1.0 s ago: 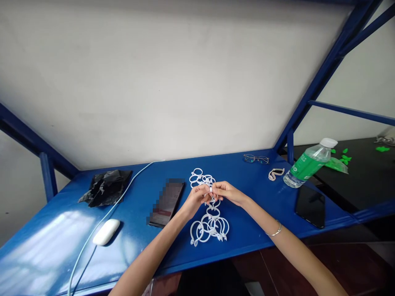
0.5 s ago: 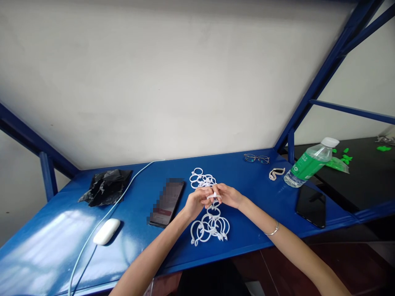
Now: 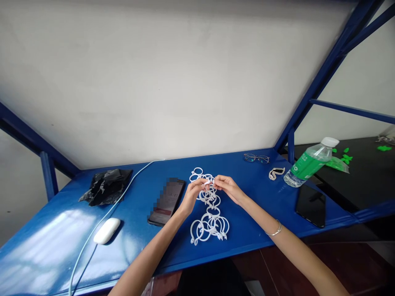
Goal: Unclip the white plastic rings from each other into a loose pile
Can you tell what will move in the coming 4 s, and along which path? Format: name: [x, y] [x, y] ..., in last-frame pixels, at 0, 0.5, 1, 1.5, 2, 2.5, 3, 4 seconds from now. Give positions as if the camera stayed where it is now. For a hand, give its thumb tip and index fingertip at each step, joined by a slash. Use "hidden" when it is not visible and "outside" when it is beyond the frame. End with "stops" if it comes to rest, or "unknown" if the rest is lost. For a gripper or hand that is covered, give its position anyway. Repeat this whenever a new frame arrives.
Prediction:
pile of white plastic rings: [209, 214] [209, 214] [210, 214] [215, 212] [218, 200] [225, 193] [229, 199] [230, 198]
white plastic ring: [197, 171] [197, 171] [197, 171] [197, 171] [198, 171] [201, 173] [203, 180] [206, 179]
left hand: [206, 185]/[211, 184] [198, 181]/[202, 176] [206, 189]/[206, 179] [209, 188]/[211, 180] [200, 184]/[204, 171] [201, 183]/[206, 176] [205, 184]/[207, 186] [204, 180]/[205, 182]
right hand: [214, 180]/[216, 186] [212, 184]/[210, 183] [206, 192]/[202, 181] [217, 184]/[212, 181] [200, 248]/[191, 240] [212, 207]/[208, 206] [214, 194]/[211, 189] [219, 175]/[219, 168]

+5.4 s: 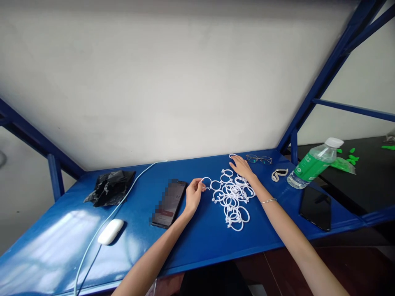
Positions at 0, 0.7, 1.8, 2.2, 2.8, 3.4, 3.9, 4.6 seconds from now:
pile of white plastic rings: [233, 197] [236, 198] [240, 190] stops
left hand: [202, 180]/[204, 181] [197, 179]/[198, 179] [196, 178]/[196, 178] [200, 180]/[200, 180] [204, 180]/[207, 177] [203, 178]/[207, 186] [202, 178]/[207, 182] [211, 186]/[208, 175]
right hand: [231, 162]/[231, 157] [211, 192]/[207, 187] [211, 199]/[211, 199] [212, 186]/[213, 183] [212, 183]/[212, 188] [213, 182]/[212, 185] [212, 185]/[208, 183] [213, 182]/[210, 181]

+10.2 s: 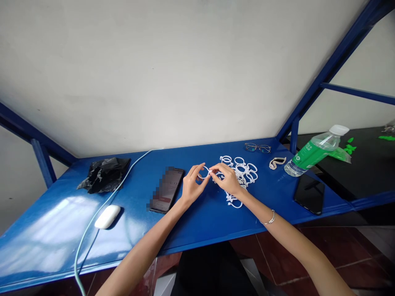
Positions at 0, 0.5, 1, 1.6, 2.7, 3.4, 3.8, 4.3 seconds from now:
left hand: [209, 174]/[206, 164] [210, 175]/[207, 165] [209, 175]/[207, 165] [208, 173]/[207, 171] [203, 172]/[205, 172] [199, 173]/[200, 167] [201, 174]/[204, 168] [216, 182]/[214, 169]
right hand: [211, 172]/[209, 172] [212, 172]/[209, 172] [212, 172]/[210, 171] [213, 168]/[212, 171] [210, 172]/[209, 173] [217, 182]/[210, 178] [217, 176]/[211, 176] [213, 168]/[211, 167]

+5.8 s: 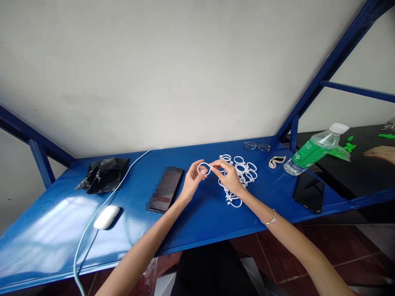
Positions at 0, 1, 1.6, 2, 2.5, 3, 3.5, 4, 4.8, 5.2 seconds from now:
left hand: [205, 170]/[205, 161] [212, 176]/[208, 166] [212, 177]/[209, 168] [213, 178]/[209, 168] [213, 178]/[209, 168] [212, 177]/[209, 168] [211, 176]/[208, 167] [207, 175]/[206, 166] [202, 174]/[199, 166] [202, 174]/[199, 165]
right hand: [212, 167]/[208, 167] [212, 168]/[210, 167] [212, 169]/[213, 170] [213, 170]/[214, 172] [213, 170]/[215, 173] [213, 170]/[214, 172] [211, 169]/[212, 170] [211, 170]/[209, 171] [218, 170]/[216, 168] [221, 172]/[217, 170]

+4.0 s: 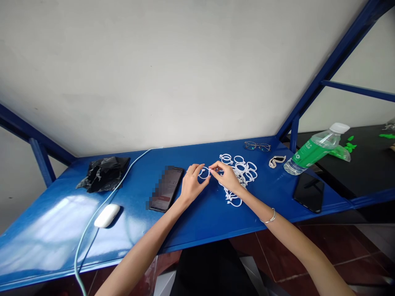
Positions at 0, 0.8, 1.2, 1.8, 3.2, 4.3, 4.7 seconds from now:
white plastic ring: hidden [219, 167] [220, 167] [208, 165] [207, 169] stops
left hand: [207, 175]/[206, 165] [202, 173]/[200, 166] [202, 174]/[199, 164] [207, 173]/[209, 166] [203, 168]/[206, 179] [213, 175]/[208, 165] [213, 176]/[209, 166]
right hand: [211, 169]/[209, 170] [218, 170]/[216, 167] [221, 171]/[217, 169] [211, 171]/[207, 169] [213, 166]/[211, 165] stops

